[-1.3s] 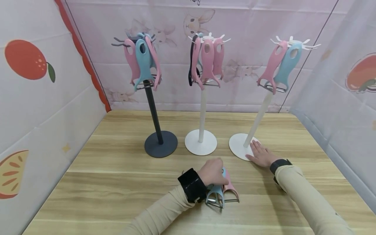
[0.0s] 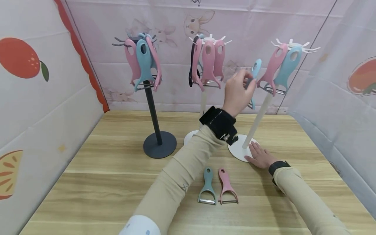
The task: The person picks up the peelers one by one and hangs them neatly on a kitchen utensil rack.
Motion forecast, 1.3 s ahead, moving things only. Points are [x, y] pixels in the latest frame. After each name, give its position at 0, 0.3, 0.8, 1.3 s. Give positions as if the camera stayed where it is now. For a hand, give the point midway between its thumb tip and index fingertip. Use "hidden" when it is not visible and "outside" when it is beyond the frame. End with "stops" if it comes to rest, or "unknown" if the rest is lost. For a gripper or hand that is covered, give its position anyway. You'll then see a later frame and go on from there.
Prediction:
light blue peeler: [253, 81] [260, 63] [264, 56] [269, 59]
left hand: [251, 80] [256, 63] [261, 55] [261, 65]

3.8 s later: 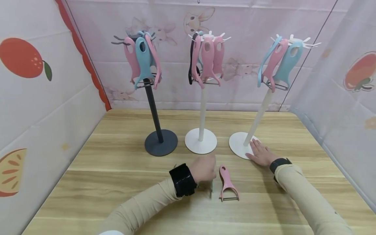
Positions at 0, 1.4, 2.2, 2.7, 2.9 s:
teal peeler: [212, 182] [249, 68] [263, 50] [268, 48] [269, 53]
left hand: [210, 170] [246, 68] [258, 52] [263, 48] [264, 51]

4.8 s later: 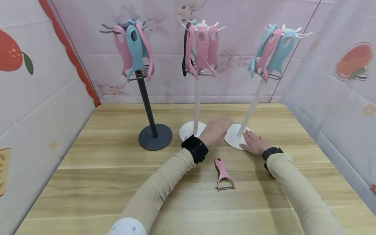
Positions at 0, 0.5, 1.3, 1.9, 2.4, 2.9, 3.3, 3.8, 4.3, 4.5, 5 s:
pink peeler: [223, 174] [223, 174] [223, 174] [221, 169] [220, 169] [233, 170] [253, 148] [291, 91] [305, 55] [302, 56] [297, 54]
left hand: [226, 127] [230, 139] [229, 143] stops
right hand: [239, 138] [241, 139] [229, 164] [216, 180] [217, 171] [231, 174] [251, 155] [286, 98] [300, 63] [296, 62] [292, 60]

